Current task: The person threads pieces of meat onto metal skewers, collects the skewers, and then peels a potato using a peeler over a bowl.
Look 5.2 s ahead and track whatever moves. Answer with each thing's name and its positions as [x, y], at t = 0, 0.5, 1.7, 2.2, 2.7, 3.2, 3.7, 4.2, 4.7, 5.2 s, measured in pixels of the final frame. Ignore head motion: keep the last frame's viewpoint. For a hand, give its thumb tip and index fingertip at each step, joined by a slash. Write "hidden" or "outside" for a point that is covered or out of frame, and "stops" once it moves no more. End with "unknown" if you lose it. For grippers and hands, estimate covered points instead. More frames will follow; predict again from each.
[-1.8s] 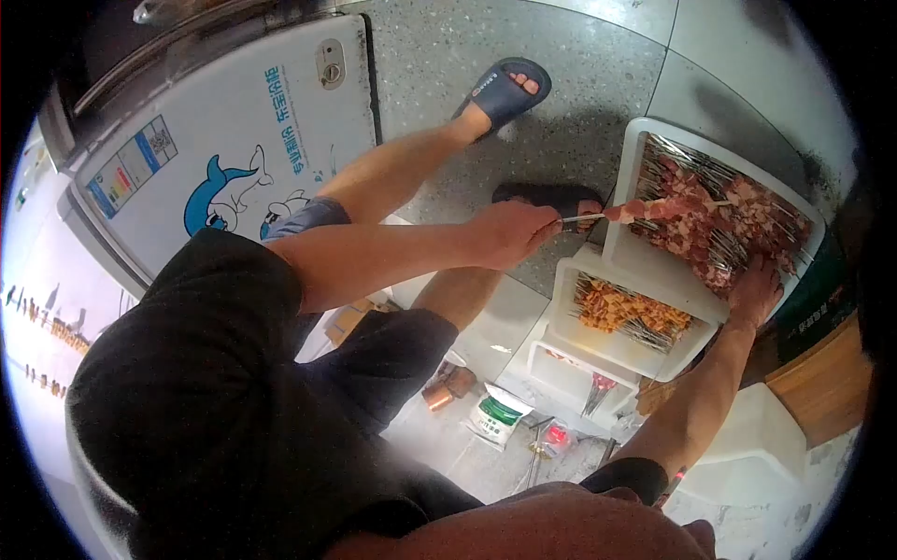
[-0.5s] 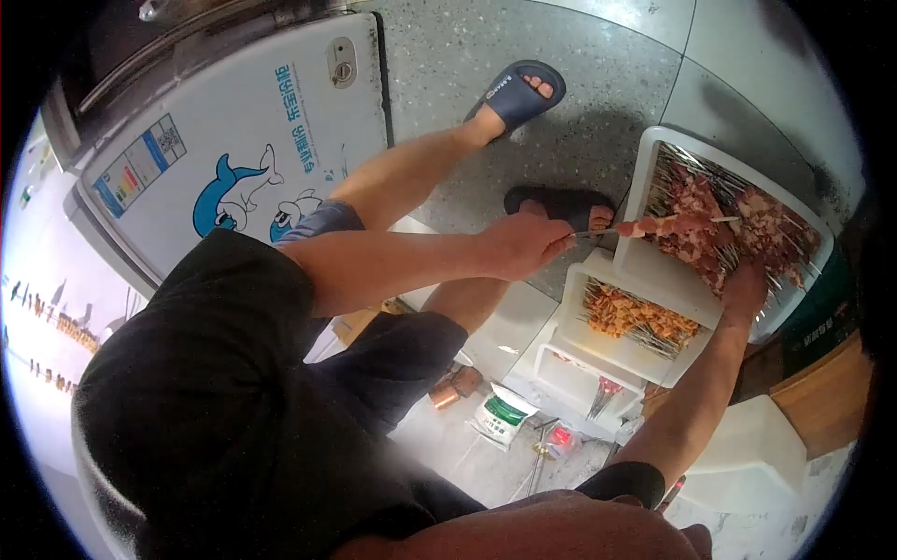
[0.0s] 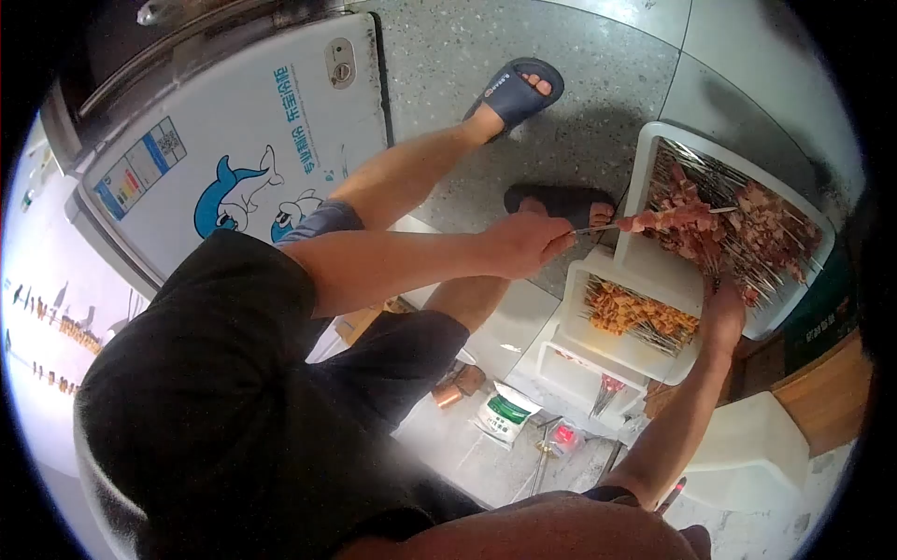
bunch of raw meat skewers: [664, 220] [647, 196] [676, 266] [672, 265] [670, 258] [669, 253] [665, 246] [664, 248] [666, 248] [670, 252]
left hand: [570, 244]/[560, 241] [575, 244]/[566, 247] [573, 277]/[574, 271] [575, 276]/[572, 272] [570, 274]/[563, 272] [572, 271]/[564, 267] [570, 265]/[567, 266] [572, 266]/[569, 266] [572, 266]/[570, 265] [569, 265]/[570, 258]
right hand: [713, 276]/[727, 272] [669, 312]/[665, 310] [601, 278]/[596, 262] [604, 282]/[597, 264] [598, 283]/[595, 261] [597, 281]/[593, 262] [597, 283]/[593, 264] [600, 284]/[595, 267] [599, 285]/[600, 262] [601, 278]/[600, 257]

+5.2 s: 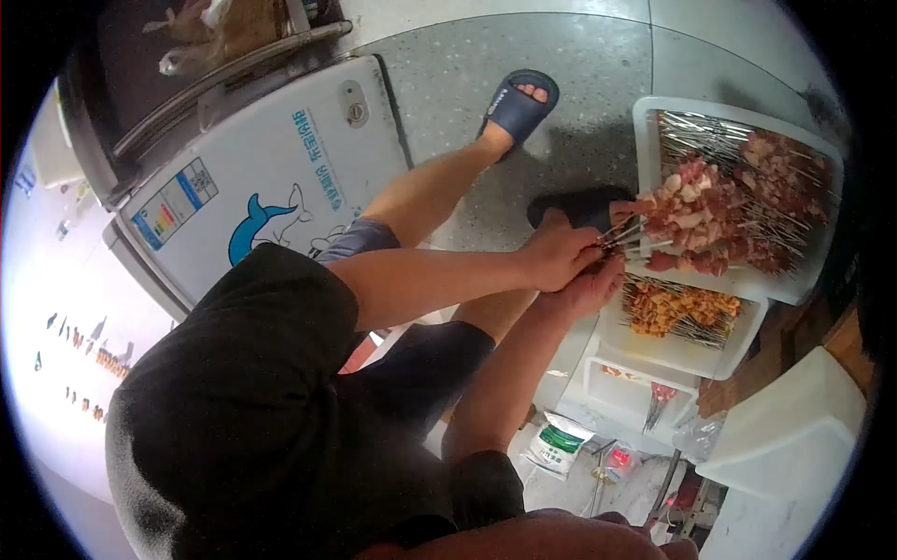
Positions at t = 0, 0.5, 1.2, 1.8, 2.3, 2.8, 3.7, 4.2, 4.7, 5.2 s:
bunch of raw meat skewers: [687, 217] [679, 186] [670, 164] [672, 165] [671, 164] [672, 165] [675, 172] [675, 171] [671, 165] [672, 161]
left hand: [590, 253]/[591, 248] [590, 236]/[588, 230] [584, 219]/[580, 216] [587, 220]/[581, 219] [587, 222]/[581, 221] [589, 221]/[581, 222] [587, 232]/[582, 229] [587, 227]/[579, 225] [590, 222]/[582, 222] [592, 220]/[585, 220]
right hand: [623, 258]/[619, 238] [624, 248]/[620, 232] [774, 237]/[779, 217] [763, 235]/[765, 217] [739, 251]/[743, 234] [762, 243]/[763, 225] [750, 237]/[760, 227] [753, 236]/[757, 224] [751, 241]/[751, 225] [722, 300]/[726, 287]

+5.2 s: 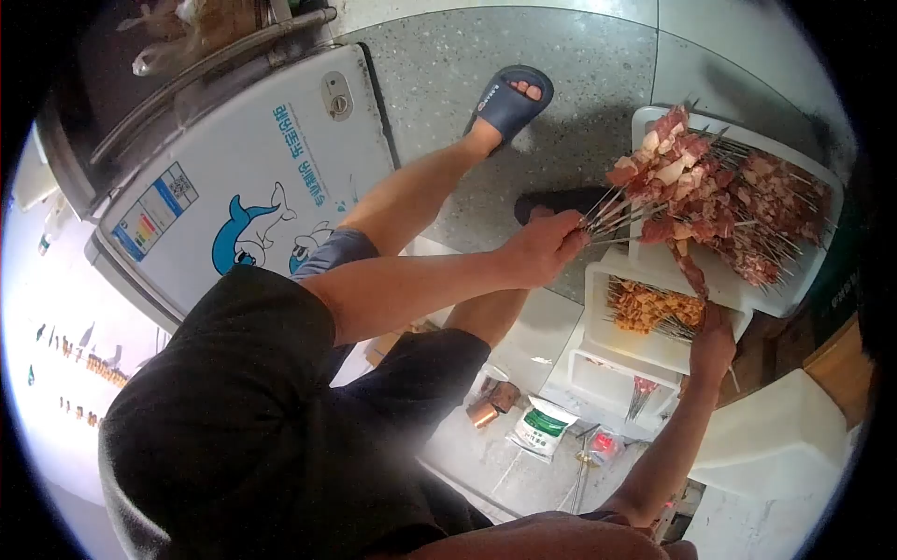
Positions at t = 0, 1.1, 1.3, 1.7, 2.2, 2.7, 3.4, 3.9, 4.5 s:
bunch of raw meat skewers: [670, 178] outside outside outside outside outside outside outside hidden
left hand: [585, 238]/[577, 237] outside outside outside outside outside outside [471, 533]/[467, 526] [438, 466]/[438, 463]
right hand: [708, 314]/[712, 301] outside outside outside outside outside outside outside outside

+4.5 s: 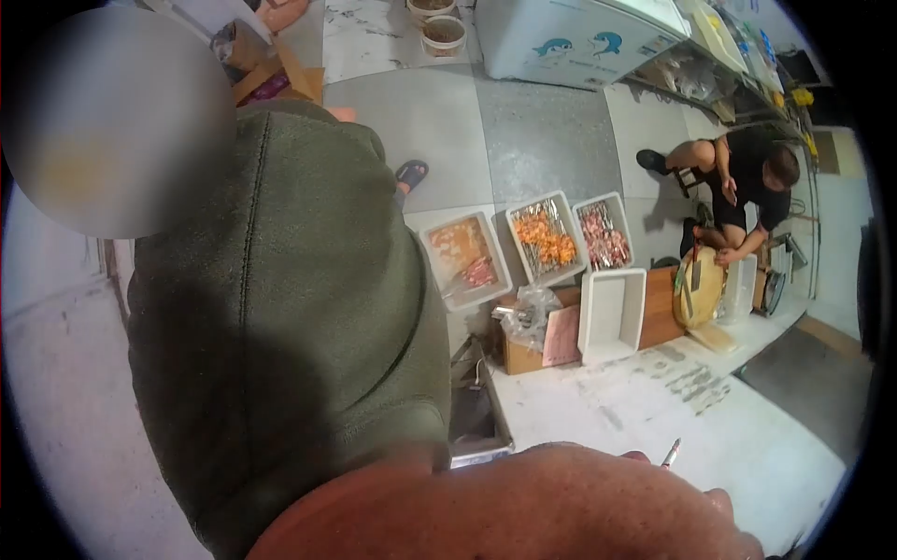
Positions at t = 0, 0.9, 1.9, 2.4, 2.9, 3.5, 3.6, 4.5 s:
left hand: [347, 132]/[337, 132] [542, 22]/[534, 23] [689, 6]/[685, 4] [734, 40]/[732, 38] [742, 42]/[740, 39] [766, 62]/[764, 59] [772, 68]/[771, 66] [804, 129]/[803, 128]
right hand: [572, 410]/[577, 416] [673, 194]/[677, 206] [733, 85]/[735, 88] [757, 89]/[753, 91] [760, 97]/[760, 100] [789, 123]/[789, 124] [797, 128]/[798, 129] [835, 155]/[835, 154]

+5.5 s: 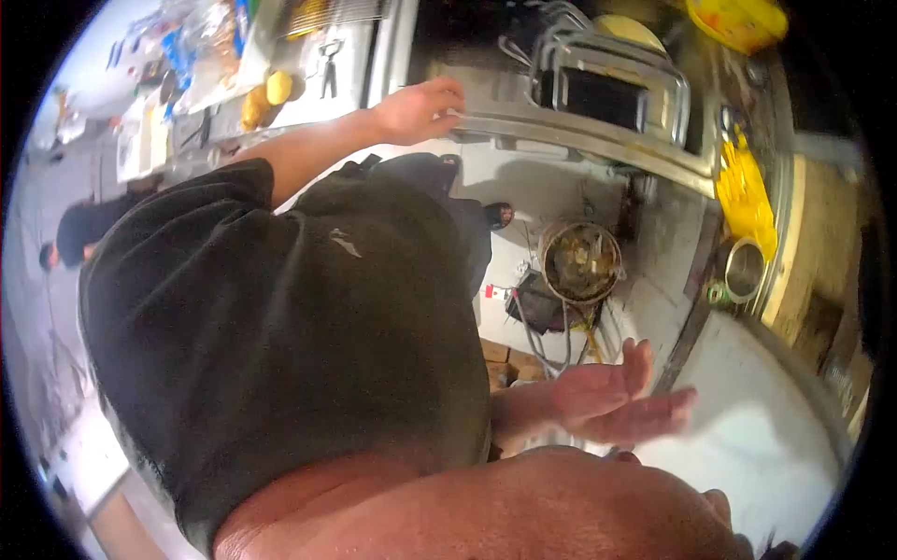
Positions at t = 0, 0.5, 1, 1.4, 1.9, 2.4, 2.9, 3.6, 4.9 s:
left hand: [454, 121]/[458, 110] [369, 110]/[372, 101] [320, 80]/[321, 76] [314, 137]/[312, 137] [342, 159]/[339, 161] [344, 172]/[342, 174] [347, 144]/[344, 145] [358, 151]/[355, 153] [351, 148]/[347, 150]
right hand: [631, 398]/[661, 387] [611, 299]/[610, 305] [686, 161]/[695, 166] outside outside outside outside outside outside

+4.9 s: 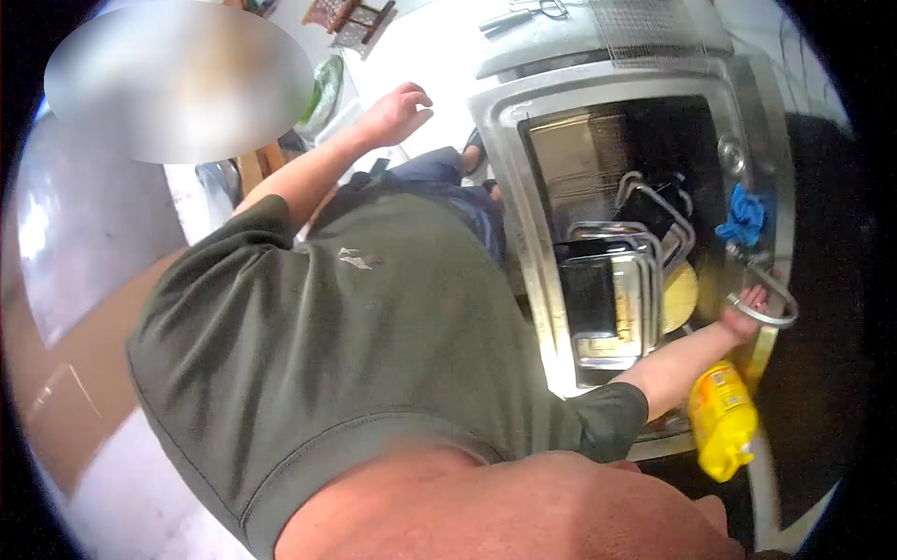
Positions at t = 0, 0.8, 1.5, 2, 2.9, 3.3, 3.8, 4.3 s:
unpeeled brown potato: outside outside outside outside outside outside outside [419, 3]
metal vegetable peeler: [516, 18] [516, 18] [516, 18] [516, 18] [517, 21] [491, 36] [521, 117] hidden
left hand: [429, 113]/[427, 105] [458, 83]/[468, 78] outside outside [495, 33]/[486, 35] [464, 31]/[466, 41] outside outside
right hand: [749, 292]/[757, 290] [464, 357]/[463, 353] [550, 197]/[570, 206] [514, 10]/[521, 6] [547, 57]/[550, 64] [489, 29]/[497, 28] [519, 83]/[521, 93] [519, 209]/[516, 196]

